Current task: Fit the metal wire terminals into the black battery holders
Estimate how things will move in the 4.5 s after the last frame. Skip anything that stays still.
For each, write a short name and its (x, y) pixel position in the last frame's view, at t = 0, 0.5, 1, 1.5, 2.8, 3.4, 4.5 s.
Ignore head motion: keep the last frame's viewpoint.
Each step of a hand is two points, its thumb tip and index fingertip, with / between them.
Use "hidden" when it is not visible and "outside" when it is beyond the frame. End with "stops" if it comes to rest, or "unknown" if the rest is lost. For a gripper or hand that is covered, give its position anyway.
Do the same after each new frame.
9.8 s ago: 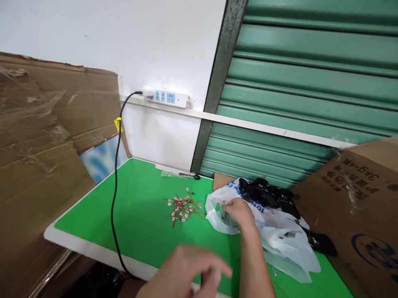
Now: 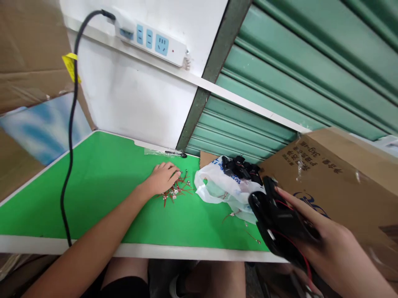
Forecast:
bunch of black battery holders: hidden (204, 176) (206, 177) (208, 178) (215, 179) stops
black battery holder: hidden hidden hidden (228, 217) (173, 174) (177, 156) (185, 170)
left hand: (179, 173)/(179, 173) (183, 179)/(183, 169) (184, 188)/(188, 179) (188, 191)/(193, 188) (174, 155)/(182, 171) (174, 154)/(169, 141) (183, 170)/(187, 159)

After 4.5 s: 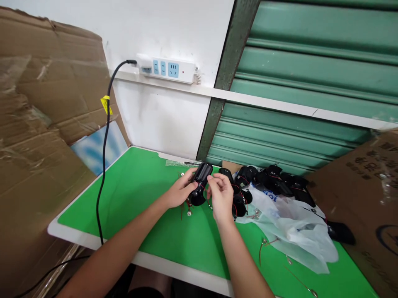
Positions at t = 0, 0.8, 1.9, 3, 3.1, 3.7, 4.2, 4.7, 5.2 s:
left hand: (198, 183)/(203, 171) (193, 182)/(197, 165) (195, 183)/(203, 183) (194, 184)/(203, 179) (194, 183)/(203, 177) (195, 183)/(201, 180) stops
right hand: (208, 175)/(213, 176) (202, 182)/(197, 179) (202, 186)/(202, 174) (200, 184)/(197, 178) (199, 183)/(198, 181) (200, 184)/(197, 186) (202, 187)/(209, 162) (200, 188)/(204, 167) (199, 188)/(203, 167)

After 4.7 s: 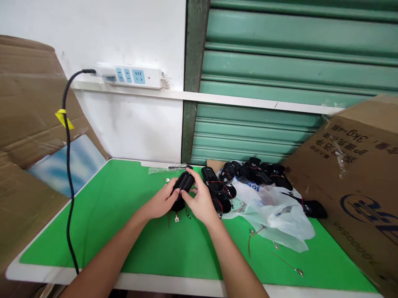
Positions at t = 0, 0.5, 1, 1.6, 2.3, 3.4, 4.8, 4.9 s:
black battery holder: (182, 190) (182, 189) (181, 189) (181, 190) (181, 191) (150, 168) (158, 172) (161, 173)
left hand: (180, 187)/(185, 184) (179, 187)/(184, 184) (179, 187)/(184, 183) (180, 189)/(183, 187) (180, 185)/(186, 183) (148, 165)/(156, 163) (153, 166)/(165, 166) (156, 168)/(166, 167)
right hand: (184, 192)/(185, 169) (183, 191)/(184, 169) (182, 192)/(183, 170) (182, 192)/(184, 169) (185, 187)/(186, 167) (188, 184)/(183, 182) (175, 208)/(171, 208) (176, 207)/(172, 208)

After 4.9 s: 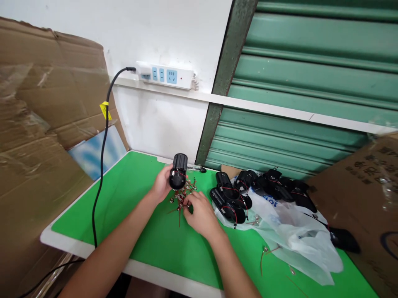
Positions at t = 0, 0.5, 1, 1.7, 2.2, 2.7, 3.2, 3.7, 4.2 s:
black battery holder: (178, 171) (177, 170) (173, 168) (175, 171) (181, 179) (184, 185) (185, 183) (180, 173) (187, 187)
red wire with metal terminal: hidden hidden hidden (193, 197) (201, 185) (207, 184) (199, 183) (194, 192) (198, 186)
left hand: (174, 166)/(183, 166) (175, 167)/(183, 166) (169, 163)/(179, 162) (172, 165)/(182, 165) (182, 173)/(191, 176) (186, 177)/(197, 180) (185, 175)/(198, 178) (177, 165)/(187, 167) (188, 186)/(193, 186)
right hand: (188, 207)/(184, 207) (199, 194)/(195, 191) (195, 199)/(192, 198) (196, 199)/(192, 199) (204, 189)/(203, 183) (211, 183)/(213, 180) (203, 184)/(202, 183) (195, 192)/(193, 195) (200, 184)/(200, 185)

